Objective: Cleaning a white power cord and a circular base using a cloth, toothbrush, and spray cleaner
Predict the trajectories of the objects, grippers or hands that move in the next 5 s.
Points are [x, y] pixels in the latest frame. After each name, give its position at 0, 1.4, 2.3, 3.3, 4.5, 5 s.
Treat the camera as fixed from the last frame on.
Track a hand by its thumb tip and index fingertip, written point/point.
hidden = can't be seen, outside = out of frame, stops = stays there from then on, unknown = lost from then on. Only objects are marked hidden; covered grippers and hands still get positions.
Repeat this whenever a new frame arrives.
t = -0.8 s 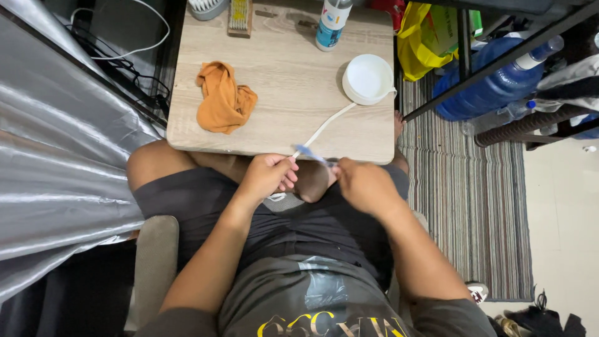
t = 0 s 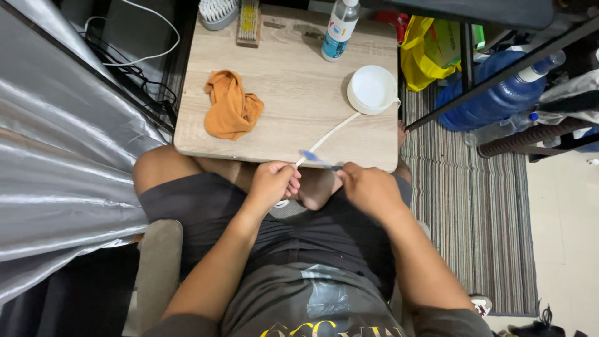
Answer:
blue toothbrush: [320, 161] [315, 161] [318, 159] [330, 153] [345, 142] [320, 160]
right hand: [341, 173]/[347, 177] [333, 178]/[342, 178] [336, 176]/[343, 176] [344, 169]/[350, 170] [357, 159]/[365, 162] [339, 178]/[345, 177]

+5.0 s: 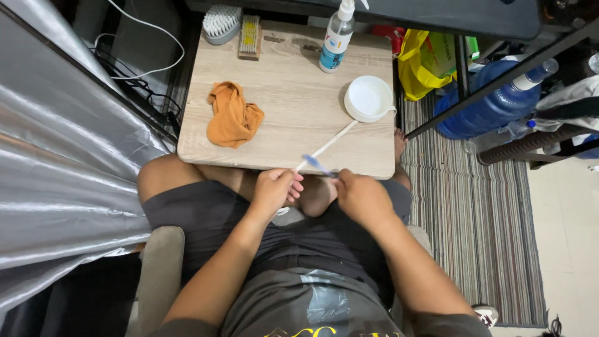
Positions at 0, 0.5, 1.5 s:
blue toothbrush: [319, 167] [311, 176] [334, 158]
right hand: [338, 184]/[344, 183] [328, 191]/[333, 191] [348, 175]/[355, 176]

